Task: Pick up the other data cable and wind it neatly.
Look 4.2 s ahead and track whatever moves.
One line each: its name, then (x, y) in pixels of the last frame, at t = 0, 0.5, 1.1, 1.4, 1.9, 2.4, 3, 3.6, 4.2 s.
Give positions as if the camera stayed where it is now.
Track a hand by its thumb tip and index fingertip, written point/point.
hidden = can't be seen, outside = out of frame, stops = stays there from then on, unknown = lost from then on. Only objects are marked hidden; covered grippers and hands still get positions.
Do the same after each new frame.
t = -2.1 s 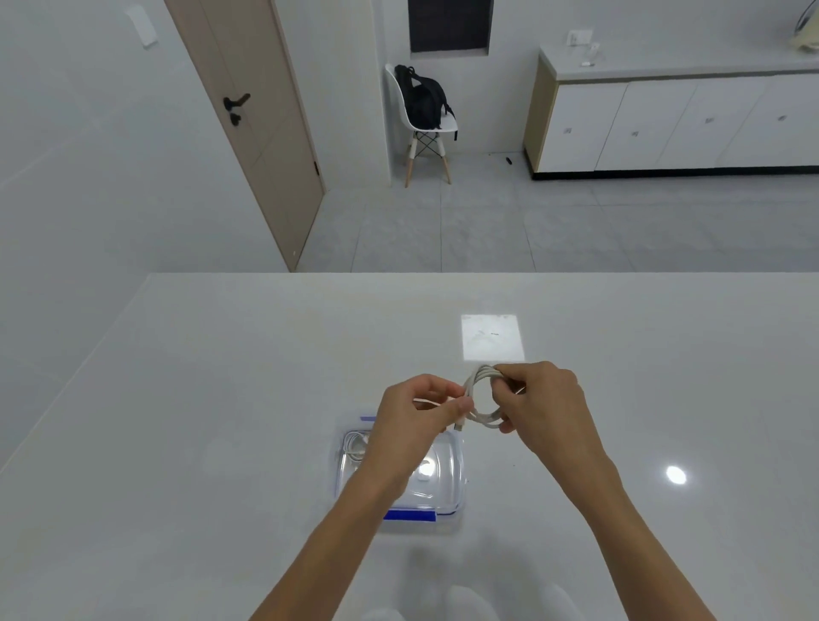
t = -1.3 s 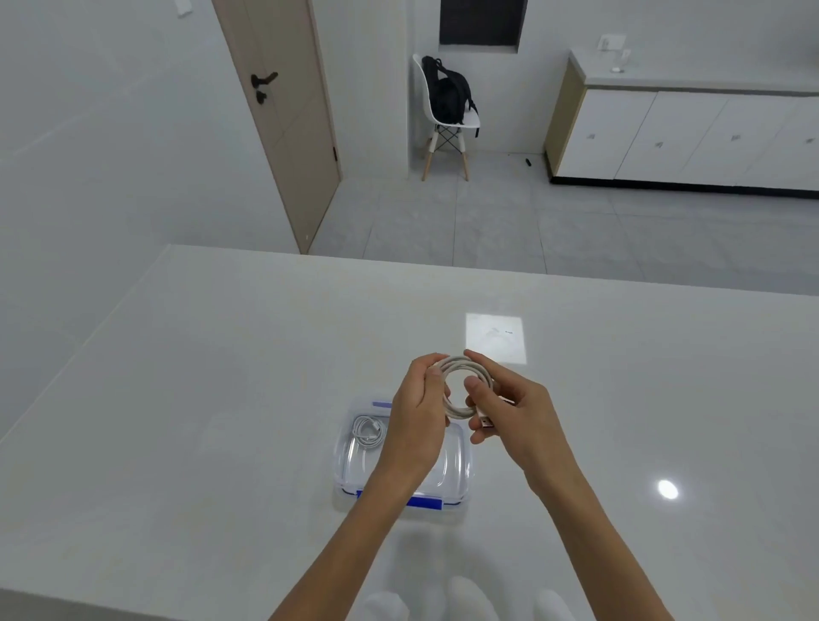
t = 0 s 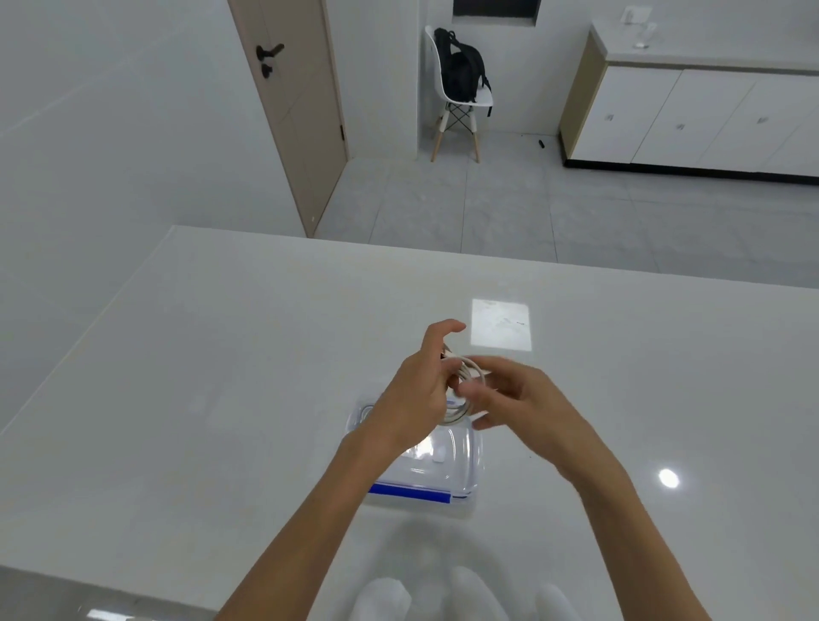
coiled white data cable: (461, 388) (482, 362) (475, 365) (479, 369) (525, 417) (514, 422) (520, 416) (504, 420) (510, 405)
left hand: (454, 368)/(464, 322) (474, 360)/(460, 349) (450, 343)/(457, 349) (461, 348)/(465, 341) (504, 411)/(513, 361) (499, 389)/(513, 370) (495, 394)/(516, 368) (504, 396)/(519, 392) (493, 376)/(516, 374)
right hand: (464, 381)/(456, 358) (492, 367)/(479, 359) (484, 367)/(497, 347) (494, 379)/(512, 340) (536, 414)/(547, 380) (528, 417)/(521, 389) (510, 403)/(528, 376) (504, 403)/(501, 391) (539, 401)/(530, 390)

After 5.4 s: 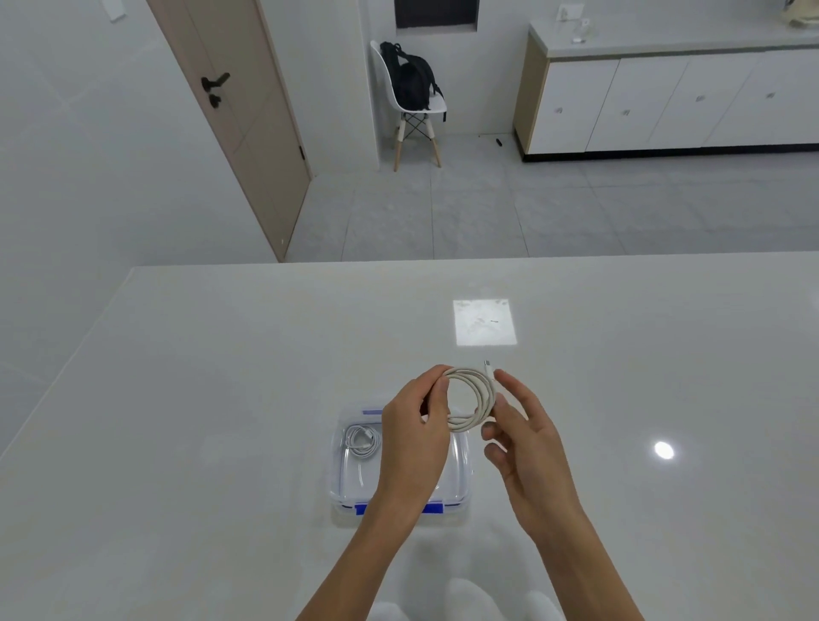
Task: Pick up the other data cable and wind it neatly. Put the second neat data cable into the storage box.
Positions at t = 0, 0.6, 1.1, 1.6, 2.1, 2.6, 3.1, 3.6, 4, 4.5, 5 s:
coiled white data cable: (466, 398) (478, 399) (480, 408) (466, 412) (480, 419) (465, 416) (461, 402) (440, 401) (426, 417) (400, 472) (408, 436)
left hand: (444, 377)/(458, 365) (452, 373)/(475, 367) (457, 382)/(476, 373) (444, 387)/(456, 374) (461, 393)/(471, 378) (455, 380)/(478, 380) (456, 404)/(455, 360) (407, 379)/(430, 371) (403, 388)/(413, 374) (407, 460)/(420, 463) (397, 430)/(398, 445)
right hand: (494, 396)/(486, 374) (491, 420)/(472, 400) (489, 425)/(468, 403) (493, 410)/(478, 373) (490, 367)/(499, 364) (474, 391)/(469, 390) (475, 396)/(483, 373) (455, 398)/(467, 372) (448, 412)/(445, 389) (429, 470)/(413, 453) (426, 443)/(416, 457)

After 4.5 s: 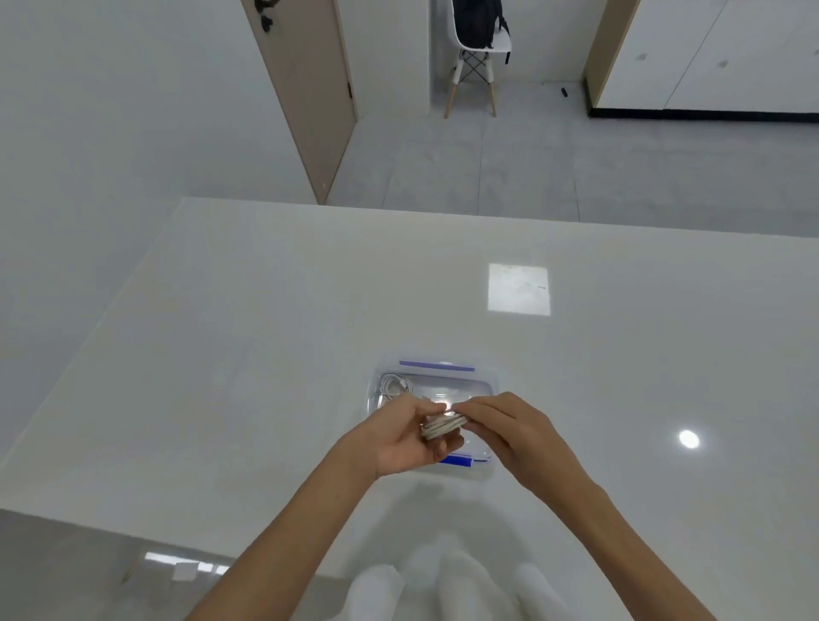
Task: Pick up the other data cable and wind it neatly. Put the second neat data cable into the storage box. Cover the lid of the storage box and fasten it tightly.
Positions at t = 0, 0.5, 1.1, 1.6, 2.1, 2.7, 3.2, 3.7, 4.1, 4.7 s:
coiled white data cable: (443, 424) (446, 391) (439, 388) (433, 389) (430, 388) (429, 390) (428, 390) (427, 392) (427, 392) (490, 392)
clear storage box with blue latches: (433, 411) (433, 411) (433, 411) (433, 411) (433, 411) (433, 411) (433, 411) (433, 411) (433, 411) (498, 414)
left hand: (449, 414)/(462, 418) (435, 384)/(434, 398) (426, 406)/(421, 400) (422, 395)/(425, 405) (416, 389)/(425, 404) (415, 406)/(419, 408) (419, 396)/(422, 406) (401, 368)/(398, 382) (369, 396)/(355, 379) (422, 427)/(420, 406)
right hand: (471, 426)/(457, 408) (462, 400)/(452, 411) (454, 397)/(445, 402) (449, 389)/(448, 390) (447, 390)/(447, 390) (462, 392)/(460, 387) (443, 395)/(451, 390) (459, 382)/(454, 391) (497, 416)/(518, 400) (574, 446)/(571, 428)

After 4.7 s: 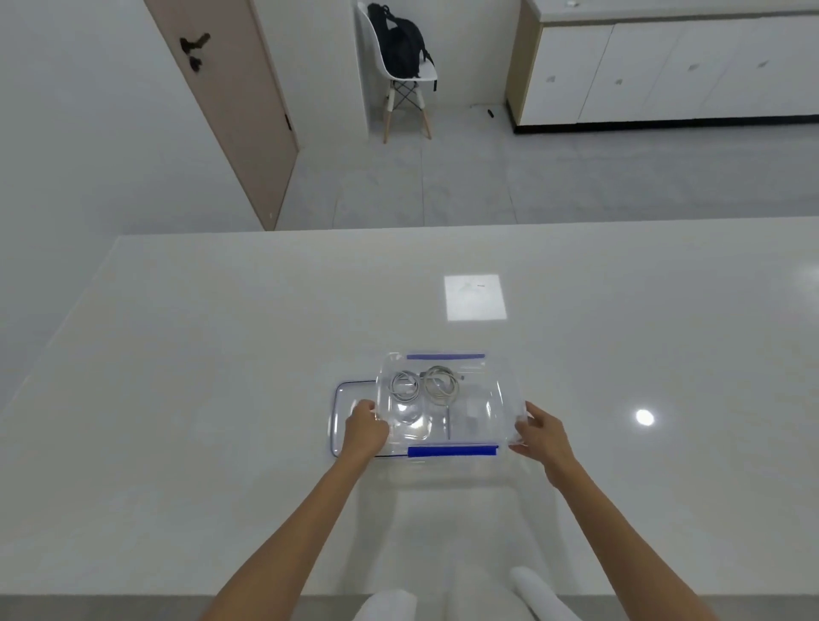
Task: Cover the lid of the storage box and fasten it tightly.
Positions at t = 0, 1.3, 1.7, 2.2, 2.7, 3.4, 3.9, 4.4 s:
coiled white data cable: (439, 384) (529, 415) (529, 415) (529, 415) (529, 415) (529, 415) (522, 407) (492, 421)
clear storage box with blue latches: (449, 403) (545, 439) (545, 439) (545, 439) (545, 439) (545, 439) (540, 430) (510, 421)
clear lid with blue rim and label: (390, 417) (389, 415) (372, 409) (460, 374) (560, 439) (550, 428) (544, 422) (515, 413)
left hand: (377, 426)/(374, 406) (324, 423)/(310, 415) (319, 395)/(324, 410) (400, 389)/(379, 371) (494, 445)/(474, 415) (489, 425)/(470, 398) (496, 439)/(455, 422) (487, 511)/(493, 514)
right hand: (516, 420)/(512, 404) (423, 409)/(449, 395) (429, 389)/(426, 399) (526, 375)/(534, 353) (641, 456)/(635, 433) (621, 444)/(621, 428) (609, 414)/(608, 406) (527, 343)/(551, 337)

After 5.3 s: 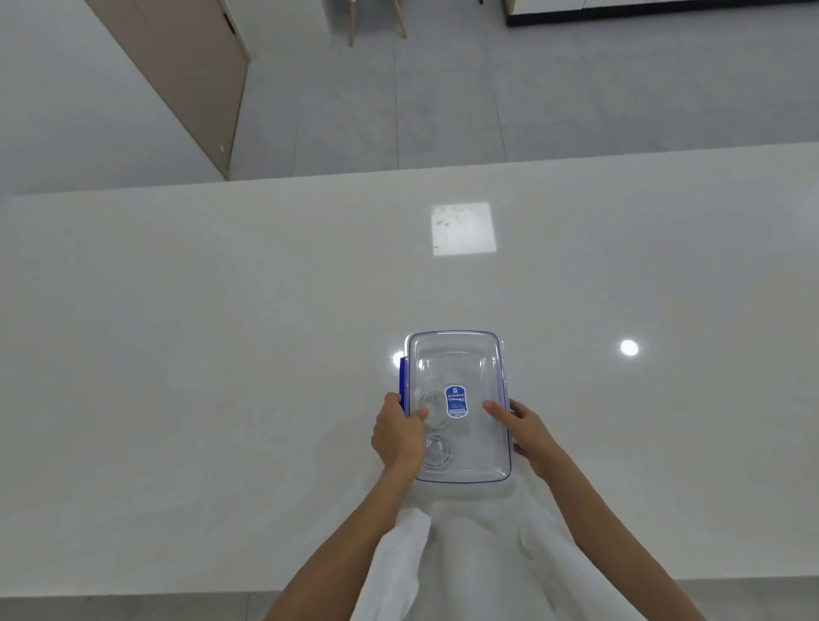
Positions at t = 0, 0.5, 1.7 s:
clear storage box with blue latches: (457, 410) (457, 409) (427, 354)
clear lid with blue rim and label: (457, 405) (457, 405) (425, 348)
left hand: (427, 408)/(406, 404) (425, 409)/(403, 403) (400, 390)/(386, 350)
right hand: (486, 404)/(491, 401) (488, 400)/(492, 404) (454, 372)/(466, 337)

